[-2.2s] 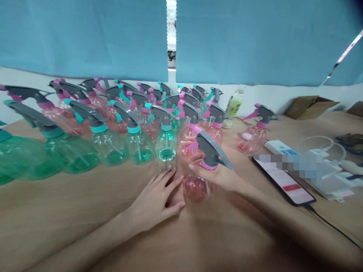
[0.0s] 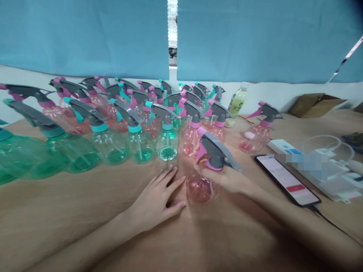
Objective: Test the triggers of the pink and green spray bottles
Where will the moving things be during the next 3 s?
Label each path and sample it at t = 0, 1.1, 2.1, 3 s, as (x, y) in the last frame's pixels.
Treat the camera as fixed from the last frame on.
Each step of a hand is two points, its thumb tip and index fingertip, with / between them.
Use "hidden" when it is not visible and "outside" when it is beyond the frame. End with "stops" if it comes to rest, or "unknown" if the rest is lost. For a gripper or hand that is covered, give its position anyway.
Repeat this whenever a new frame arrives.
right hand: (199, 165)/(197, 159) (193, 166)/(186, 148) (196, 164)/(188, 153) (200, 166)/(200, 168)

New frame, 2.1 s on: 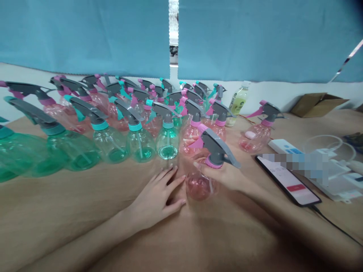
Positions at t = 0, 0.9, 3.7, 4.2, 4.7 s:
right hand: (196, 163)/(188, 152) (200, 165)/(201, 166) (199, 164)/(201, 168) unknown

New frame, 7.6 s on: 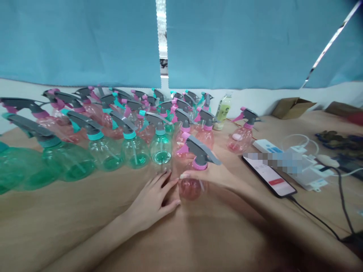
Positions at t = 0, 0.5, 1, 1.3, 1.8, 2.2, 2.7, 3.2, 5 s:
pink spray bottle with grey trigger head: (196, 170) (216, 167) (233, 137) (227, 131) stops
pink spray bottle with grey trigger head: (243, 132) (243, 132) (243, 132) (243, 132) (243, 132) (243, 127) (256, 124) (236, 156) hidden
left hand: (178, 202)/(177, 179) (182, 196)/(182, 180) (207, 186)/(210, 175) (209, 183)/(213, 173) (210, 181)/(215, 172) (220, 176)/(228, 173) (228, 173)/(234, 170) (242, 178)/(229, 150) (175, 209)/(174, 178)
right hand: (183, 173)/(182, 144) (211, 178)/(212, 161) (228, 139)/(234, 130) (223, 131)/(229, 124) (236, 130)/(238, 125) (244, 125)/(247, 122) (261, 117)/(256, 119) (250, 151)/(246, 152) unknown

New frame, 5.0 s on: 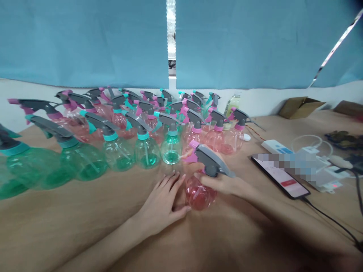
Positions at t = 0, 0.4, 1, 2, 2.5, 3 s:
pink spray bottle with grey trigger head: hidden (206, 178) (207, 176) (208, 171) hidden hidden

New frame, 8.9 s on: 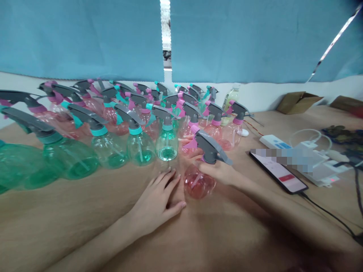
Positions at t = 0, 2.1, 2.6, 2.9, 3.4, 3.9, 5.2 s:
pink spray bottle with grey trigger head: (204, 165) (205, 166) (205, 166) (204, 166) (205, 168) (210, 170) (255, 121)
left hand: (184, 204)/(181, 176) (184, 204)/(180, 177) (184, 203)/(180, 176) (185, 203)/(180, 176) (184, 202)/(179, 176) (191, 198)/(189, 177) (238, 181)/(238, 166)
right hand: (198, 166)/(186, 148) (200, 166)/(190, 159) unknown

